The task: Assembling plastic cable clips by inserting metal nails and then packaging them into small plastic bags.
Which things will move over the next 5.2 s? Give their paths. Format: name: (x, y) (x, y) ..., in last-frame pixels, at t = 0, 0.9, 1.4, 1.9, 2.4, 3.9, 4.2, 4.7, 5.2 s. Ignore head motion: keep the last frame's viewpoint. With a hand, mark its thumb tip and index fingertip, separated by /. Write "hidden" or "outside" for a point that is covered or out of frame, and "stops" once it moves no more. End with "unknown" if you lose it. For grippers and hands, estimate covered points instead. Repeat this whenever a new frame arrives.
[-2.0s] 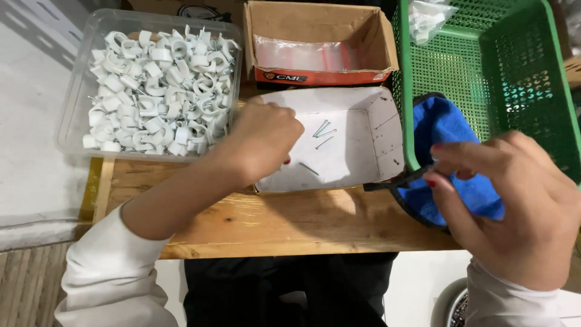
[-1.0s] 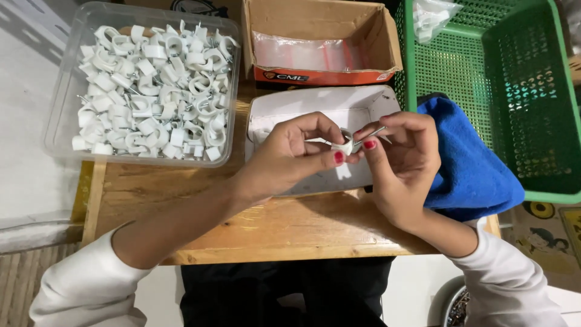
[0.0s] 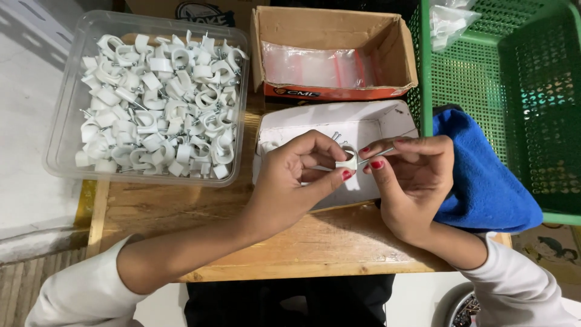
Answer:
white plastic cable clip: (347, 161) (347, 170) (353, 172) (358, 174) (355, 160) (332, 251) (326, 245) stops
metal nail: (377, 155) (362, 164) (363, 160) (364, 156) (354, 149) hidden hidden (320, 240) (320, 240)
left hand: (346, 173)/(340, 162) (351, 177)/(326, 161) (352, 176)/(310, 176) (347, 174)/(331, 168) (346, 167)/(324, 159) (269, 172)/(288, 169) (273, 167)/(293, 164) (304, 157)/(307, 159) (297, 161)/(299, 163)
right hand: (377, 159)/(402, 151) (366, 171)/(377, 171) (360, 169)/(373, 175) (369, 154)/(373, 153) (358, 174)/(366, 140) (336, 250)/(332, 242) (329, 244)/(326, 237) (368, 269)/(367, 256) (546, 238)/(531, 232)

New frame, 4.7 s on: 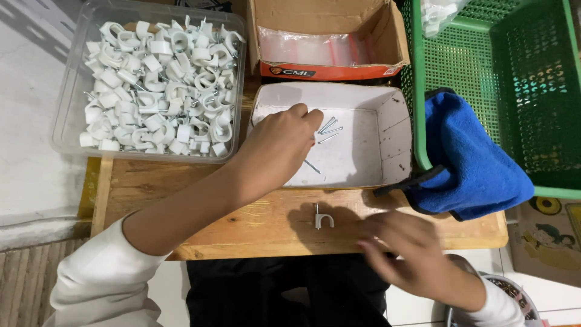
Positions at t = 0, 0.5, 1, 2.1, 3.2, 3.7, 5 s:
white plastic cable clip: (324, 220) (324, 220) (324, 220) (324, 220) (320, 222) (425, 194) hidden
metal nail: (317, 213) (317, 213) (317, 213) (317, 213) (320, 213) (468, 189) (379, 154)
small clear zip bag with red seal: hidden hidden hidden (340, 39) (315, 89) (345, 149) (342, 170)
left hand: (302, 136)/(304, 139) (294, 142)/(297, 143) (275, 50)/(285, 61) (376, 26)/outside (320, 94)/(301, 85) (347, 152)/(349, 134) (364, 174)/(370, 140)
right hand: (365, 240)/(364, 227) (536, 203)/(522, 200) (380, 157)/(385, 153) outside (339, 228)/(311, 212) (434, 228)/(433, 194) (373, 183)/(392, 155)

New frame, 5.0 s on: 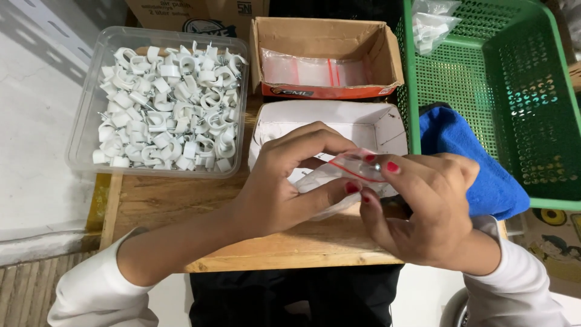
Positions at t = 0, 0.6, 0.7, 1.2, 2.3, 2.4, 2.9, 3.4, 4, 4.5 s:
white plastic cable clip: hidden hidden hidden (334, 244) (336, 230) stops
small clear zip bag with red seal: (340, 182) (341, 193) (347, 194) (332, 227) (338, 210) stops
blue cloth: (468, 154) (468, 154) (468, 154) (468, 154) (468, 154) (468, 154) (468, 154) (468, 154) (574, 157) (472, 133)
left hand: (358, 186)/(363, 154) (362, 199)/(373, 168) (360, 210)/(378, 161) (296, 144)/(311, 135) (276, 161)/(293, 163) (280, 154)/(298, 155) (312, 144)/(324, 140) (308, 145)/(319, 152) (332, 136)/(338, 138) (399, 126)/(400, 129)
right hand: (369, 194)/(386, 167) (373, 190)/(382, 172) (381, 197)/(383, 188) (337, 209)/(315, 197) (406, 159)/(405, 126) (414, 162)/(415, 128) (482, 150)/(503, 140) (482, 141)/(469, 144) (527, 116)/(531, 122) (466, 114)/(461, 128)

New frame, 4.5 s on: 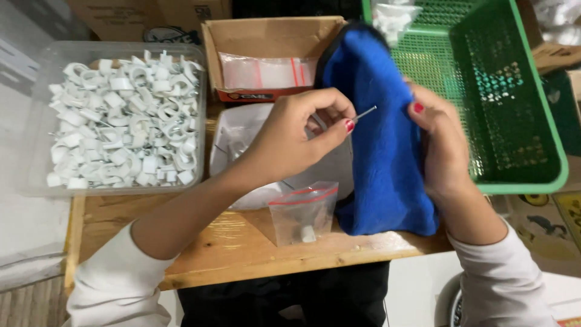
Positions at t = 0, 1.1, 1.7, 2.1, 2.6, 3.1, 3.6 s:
blue cloth: (381, 141) (387, 145) (358, 172) (370, 185) (382, 204) (385, 171) (388, 190)
metal nail: (364, 114) (376, 135) hidden hidden hidden (408, 169) hidden
left hand: (350, 126)/(351, 130) (362, 143)/(353, 150) (366, 173)/(362, 168) (372, 185)/(370, 187) (374, 206)/(354, 220) (384, 177)/(379, 181) (389, 185)/(388, 181)
right hand: (416, 110)/(415, 124) (431, 128)/(430, 119) (396, 149)/(388, 168) (394, 176)/(399, 179) (398, 234)/(413, 197) (449, 170)/(434, 159) (408, 165)/(418, 163)

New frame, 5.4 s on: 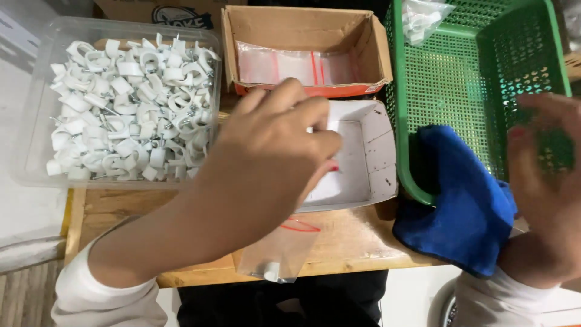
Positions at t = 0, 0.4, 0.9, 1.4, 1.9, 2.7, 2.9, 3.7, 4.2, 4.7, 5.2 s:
metal nail: hidden hidden (371, 153) (382, 170) (380, 175) (380, 182) (376, 181) (375, 170) (376, 173) (382, 153) (372, 159)
white plastic cable clip: hidden hidden hidden (341, 181) (338, 181) (352, 192) (352, 188) (350, 180) (353, 182) (370, 148) (359, 152)
left hand: (330, 158)/(308, 162) (364, 176)/(355, 174) (258, 173)/(273, 171) (338, 180)/(354, 168) (345, 184)/(354, 167) (349, 192)/(356, 175) (350, 193)/(357, 173) (340, 184)/(354, 166) (347, 188)/(357, 169) (327, 181)/(340, 167) (297, 300)/(295, 295)
right hand: (526, 132)/(519, 106) (375, 181)/(376, 174) (373, 155)/(382, 141) (386, 177)/(400, 162) (389, 177)/(384, 165) (388, 182)/(398, 179) (378, 184)/(385, 178) (387, 172)/(393, 166) (381, 174)/(393, 175) (376, 163)/(385, 138) (364, 159)/(367, 144)

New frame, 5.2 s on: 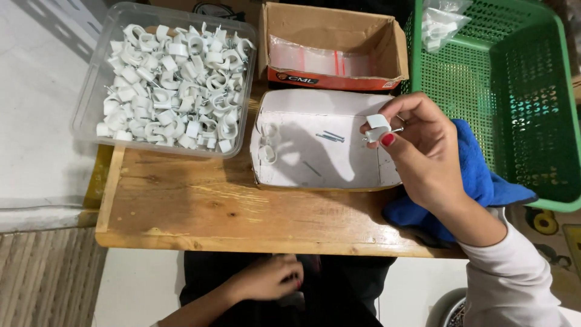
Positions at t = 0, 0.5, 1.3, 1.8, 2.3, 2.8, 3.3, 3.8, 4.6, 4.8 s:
small clear zip bag with red seal: hidden hidden (299, 266) (324, 204) (317, 205) (314, 204) (306, 206) (227, 168) (210, 156) (210, 156)
white plastic cable clip: (377, 126) (376, 130) (375, 134) (351, 188) (336, 205) (298, 197) (266, 190) (239, 184) (222, 179) (218, 178)
left hand: (300, 282)/(299, 278) (303, 255)/(303, 250) (291, 267)/(302, 267) (330, 207)/(319, 216) (333, 216)/(319, 214) (333, 219)/(336, 196) (287, 215)/(297, 203) (217, 177)/(202, 196) (285, 177)/(301, 156) (288, 160)/(320, 151)
right hand: (381, 132)/(385, 121) (381, 130)/(384, 123) (383, 138)/(389, 125) (363, 190)/(362, 175) (351, 212)/(344, 196) (340, 230)/(331, 205) (362, 226)/(361, 209) (354, 224)/(342, 212) (472, 141)/(465, 124) (520, 144)/(520, 146)

